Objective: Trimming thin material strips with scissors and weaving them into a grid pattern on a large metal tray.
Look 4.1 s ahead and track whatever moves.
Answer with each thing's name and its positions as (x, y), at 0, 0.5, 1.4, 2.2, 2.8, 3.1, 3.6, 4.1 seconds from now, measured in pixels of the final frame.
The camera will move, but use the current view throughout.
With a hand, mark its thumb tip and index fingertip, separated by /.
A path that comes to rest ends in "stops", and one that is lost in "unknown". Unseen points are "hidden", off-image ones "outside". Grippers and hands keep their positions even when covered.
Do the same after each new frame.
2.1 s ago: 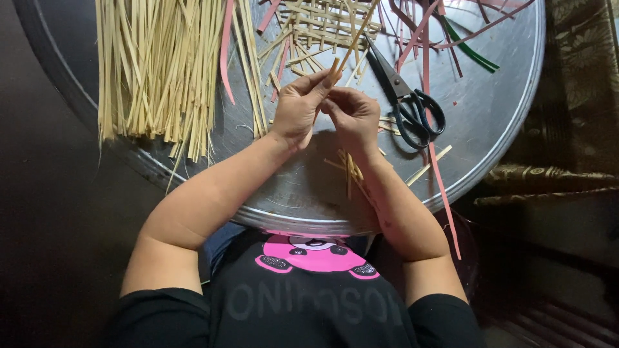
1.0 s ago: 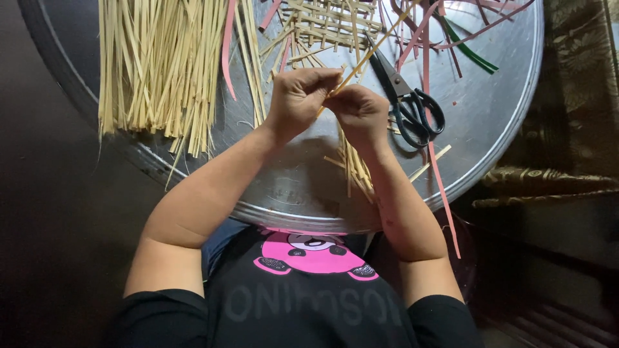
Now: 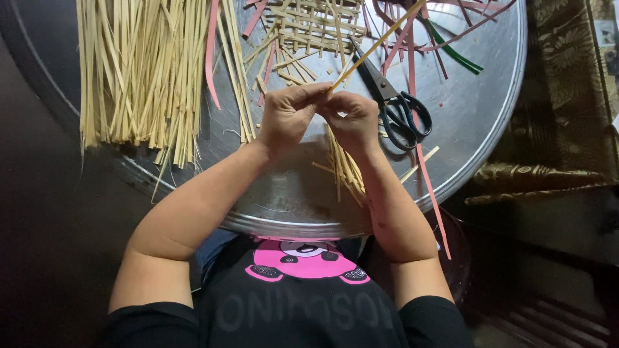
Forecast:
black-handled scissors: (386, 90) (387, 91) (375, 71) (342, 103) (339, 106) (338, 108) (342, 113) (352, 101)
short bamboo strip: (326, 94) (293, 99) (270, 90) (290, 53) (307, 74) (309, 76) (311, 78) (303, 70)
long bamboo strip: (375, 45) (302, 42) (262, 37) (316, 20) (359, 33) (360, 35) (366, 37) hidden
woven bamboo grid: (313, 24) (313, 24) (303, 27) stops
left hand: (327, 91)/(332, 85) (300, 68)/(307, 56) (265, 39)/(271, 33) (291, 63)/(300, 52) (303, 84)/(314, 79) (307, 86)/(317, 81) (308, 91)/(317, 82) (298, 80)/(306, 76)
right hand: (316, 105)/(317, 108) (387, 109)/(398, 101) (360, 105)/(398, 77) (342, 128)/(342, 114) (348, 136)/(337, 119) (348, 143)/(339, 121) (335, 143)/(349, 130) (341, 126)/(360, 118)

